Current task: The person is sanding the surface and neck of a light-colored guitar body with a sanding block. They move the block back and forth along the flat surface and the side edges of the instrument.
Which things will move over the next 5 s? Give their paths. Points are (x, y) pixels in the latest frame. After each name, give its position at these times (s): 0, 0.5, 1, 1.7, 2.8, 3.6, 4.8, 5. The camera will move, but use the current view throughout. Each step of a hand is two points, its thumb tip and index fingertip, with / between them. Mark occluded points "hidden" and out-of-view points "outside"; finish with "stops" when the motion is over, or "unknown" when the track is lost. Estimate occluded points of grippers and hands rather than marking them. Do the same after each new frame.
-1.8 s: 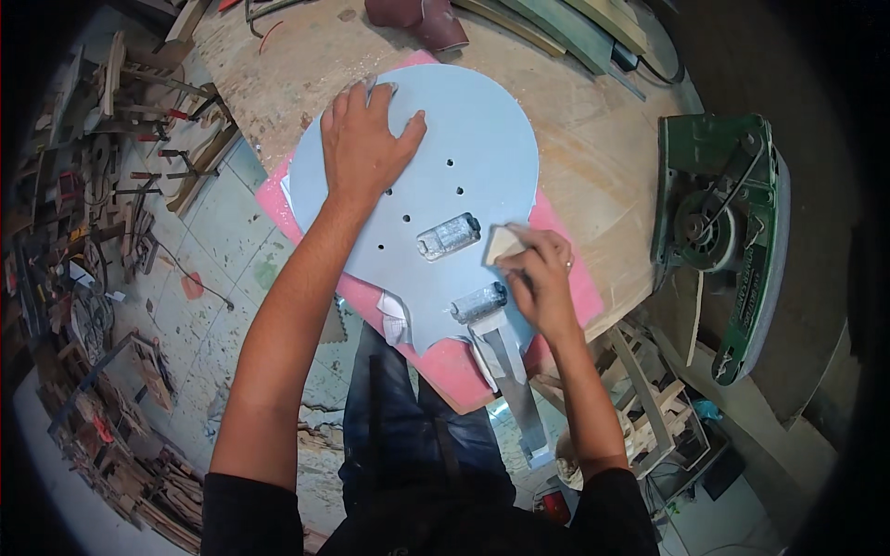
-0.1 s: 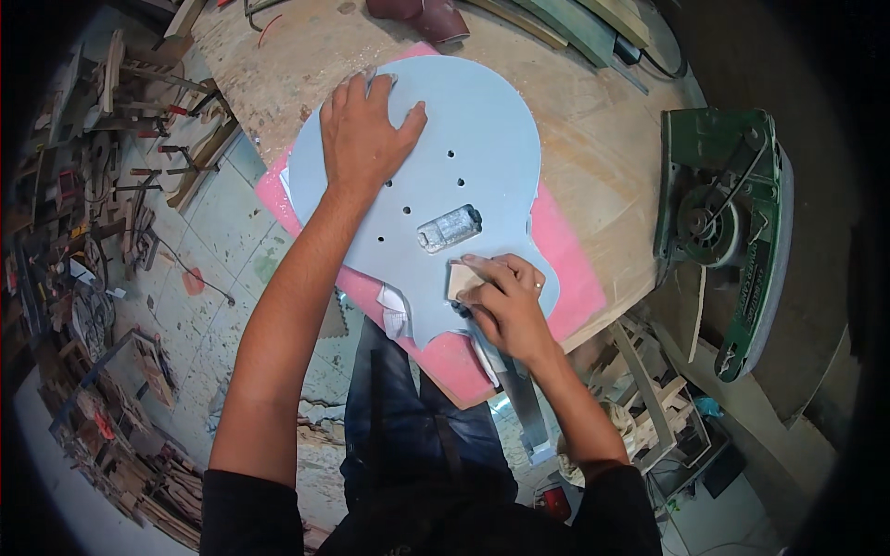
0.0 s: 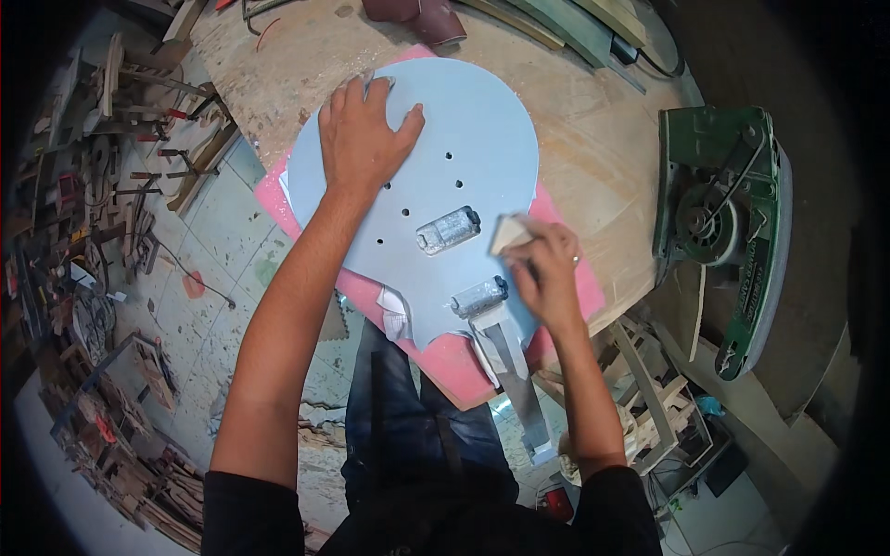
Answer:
wooden sanding block with sandpaper: (509, 235) (588, 244) (549, 304) (500, 248) (453, 258) (451, 265) (428, 265) (462, 255)
left hand: (414, 111)/(384, 84) (443, 178)/(410, 121) (434, 299)/(452, 238) (410, 117)/(400, 71) (410, 118)/(397, 70) (411, 119)/(397, 71) (415, 122)/(398, 73) (417, 124)/(400, 74)
right hand: (497, 282)/(493, 272) (575, 264)/(580, 257) (536, 323)/(543, 316) (467, 264)/(479, 260) (436, 268)/(442, 266) (438, 270)/(450, 272) (416, 272)/(430, 273) (437, 263)/(452, 264)

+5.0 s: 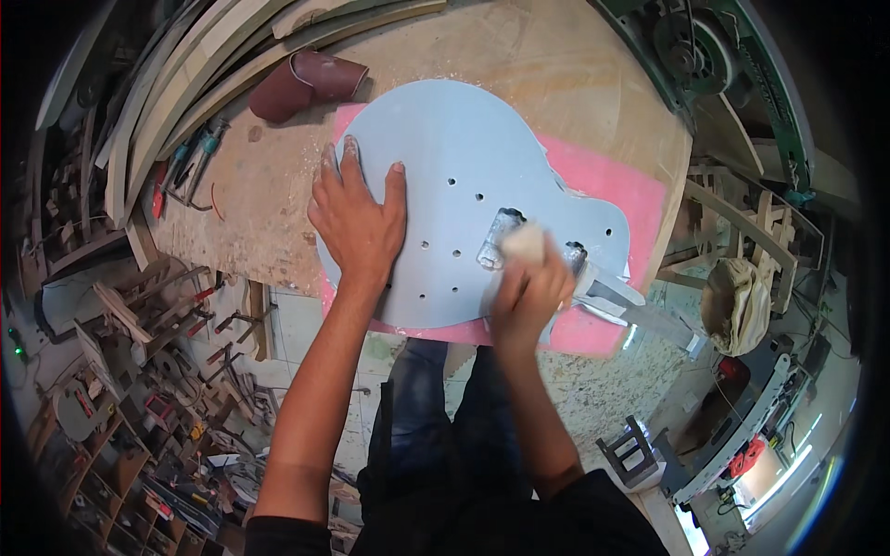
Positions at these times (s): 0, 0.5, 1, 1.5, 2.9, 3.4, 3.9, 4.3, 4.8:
wooden sanding block with sandpaper: (523, 245) (532, 207) (468, 165) (433, 89) (369, 174) (381, 108) (350, 209) (342, 223) (370, 120)
left hand: (399, 172)/(346, 144) (395, 173)/(344, 145) (370, 178)/(344, 154) (341, 229)/(338, 213) (336, 236)/(339, 220) (341, 243)/(339, 222) (333, 246)/(333, 225) stops
right hand: (508, 266)/(521, 257) (529, 218)/(539, 210) (470, 189)/(480, 179) (434, 125)/(429, 106) (383, 198)/(373, 182) (383, 148)/(379, 128) (371, 222)/(346, 205) (367, 236)/(339, 219) (382, 169)/(362, 146)

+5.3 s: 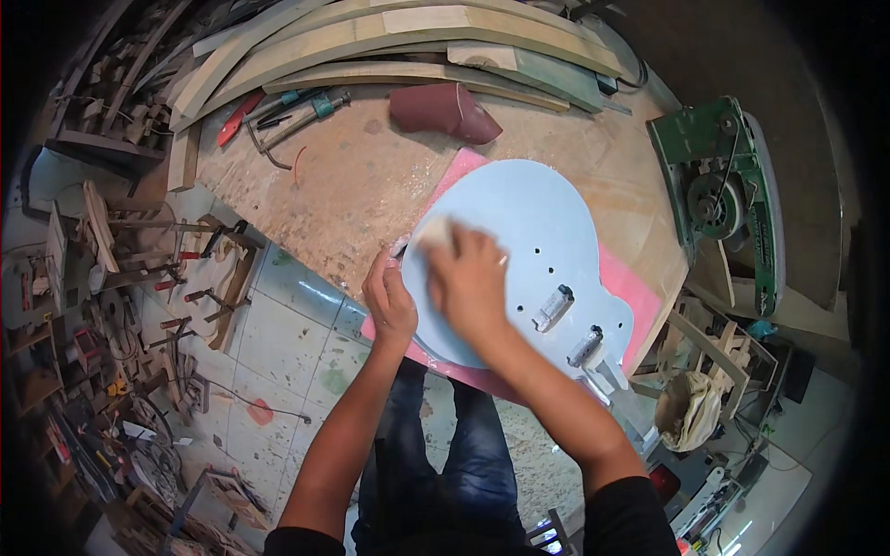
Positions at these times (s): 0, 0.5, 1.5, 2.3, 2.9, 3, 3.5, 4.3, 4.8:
wooden sanding block with sandpaper: (435, 234) (458, 207) (592, 190) (574, 440) (579, 445) (565, 435) (450, 433) (474, 335) (517, 361)
left hand: (389, 259)/(399, 247) (394, 259)/(404, 246) (425, 250)/(412, 226) (555, 445)/(547, 424) (556, 452)/(554, 422) (542, 442)/(543, 410) (413, 378)/(444, 313) (567, 263)/(581, 226) (577, 265)/(581, 229)
right hand: (446, 257)/(439, 231) (462, 245)/(449, 221) (589, 200)/(593, 188) (605, 416)/(566, 411) (606, 426)/(581, 424) (593, 419)/(565, 412) (476, 421)/(456, 412) (460, 337)/(475, 330) (504, 361)/(521, 356)

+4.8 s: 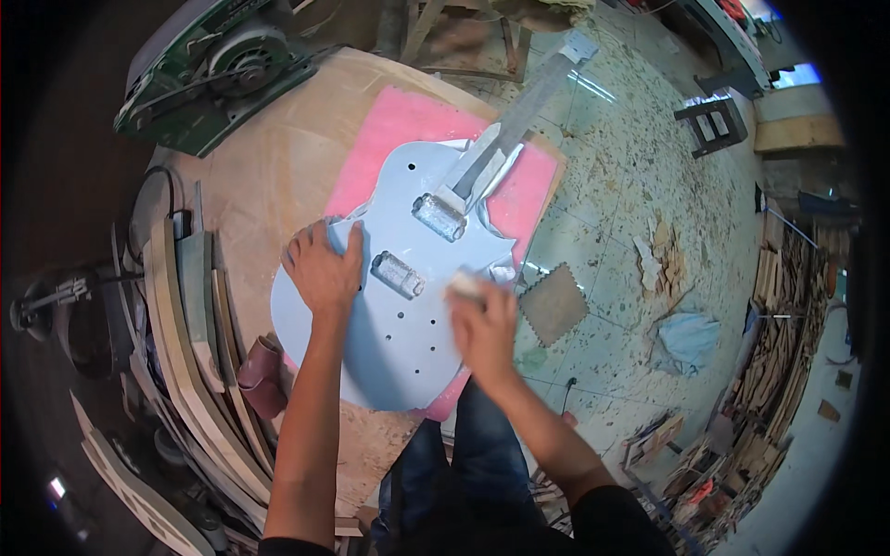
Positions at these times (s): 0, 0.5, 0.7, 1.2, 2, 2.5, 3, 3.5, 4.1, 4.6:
wooden sanding block with sandpaper: (466, 288) (517, 245) (476, 273) (523, 245) (474, 281) (516, 250) (478, 278) (518, 247) (512, 253) (476, 277)
right hand: (466, 302)/(460, 285) (486, 275)/(487, 255) (468, 292)/(465, 274) (493, 275)/(493, 257) (477, 295)/(478, 273) (491, 279)/(492, 257) (476, 291)/(476, 270) (490, 276)/(491, 257) (490, 278)/(490, 259) (478, 290)/(479, 270)

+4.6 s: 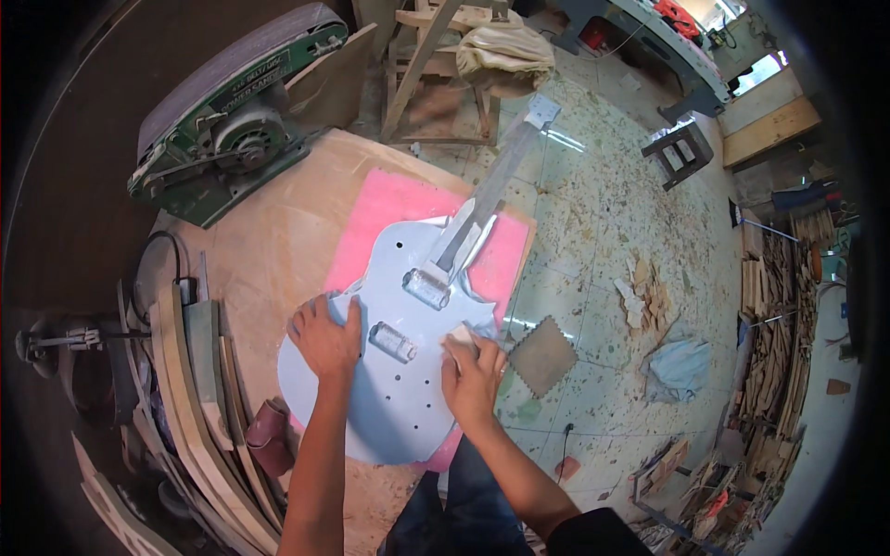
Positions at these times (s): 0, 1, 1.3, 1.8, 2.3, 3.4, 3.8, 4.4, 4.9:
wooden sanding block with sandpaper: (460, 339) (461, 336) (465, 336) (506, 305) (470, 334) (462, 402) (463, 404) (487, 325) (497, 312)
left hand: (353, 302)/(325, 297) (350, 302)/(322, 297) (351, 301)/(323, 296) (351, 301)/(323, 296) (349, 302)/(321, 298) (462, 413)/(437, 379) (452, 410)/(439, 370) (353, 318)/(317, 301) (350, 316)/(316, 301)
right hand: (463, 350)/(462, 332) (460, 352)/(457, 337) (462, 352)/(462, 333) (483, 334)/(482, 318) (469, 351)/(465, 334) (496, 385)/(456, 378) (474, 390)/(452, 372) (474, 340)/(478, 320) (479, 337)/(477, 315)

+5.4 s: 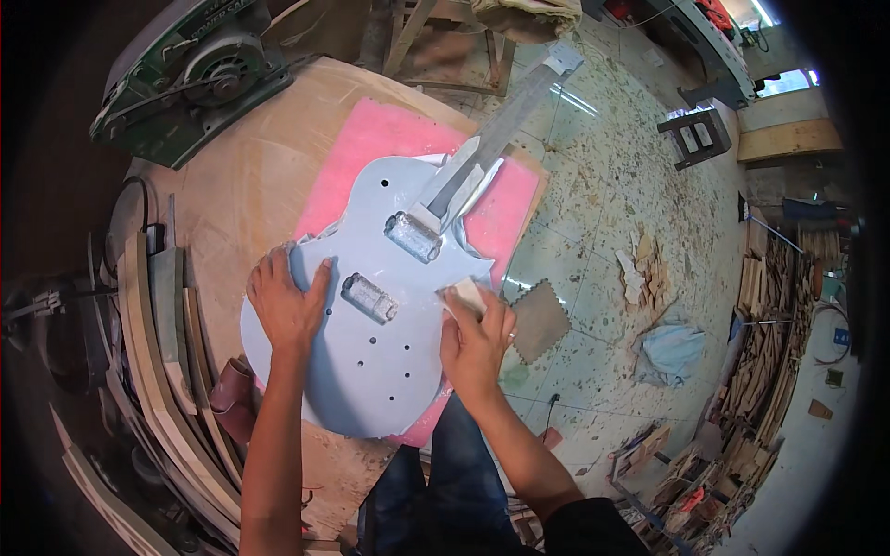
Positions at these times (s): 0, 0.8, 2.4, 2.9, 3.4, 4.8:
wooden sanding block with sandpaper: (466, 297) (500, 267) (454, 294) (465, 267) (467, 259) (414, 251)
right hand: (457, 315)/(455, 289) (474, 297)/(474, 270) (440, 317)/(438, 296) (450, 294)/(448, 272) (454, 285)/(454, 261) (412, 280)/(400, 261)

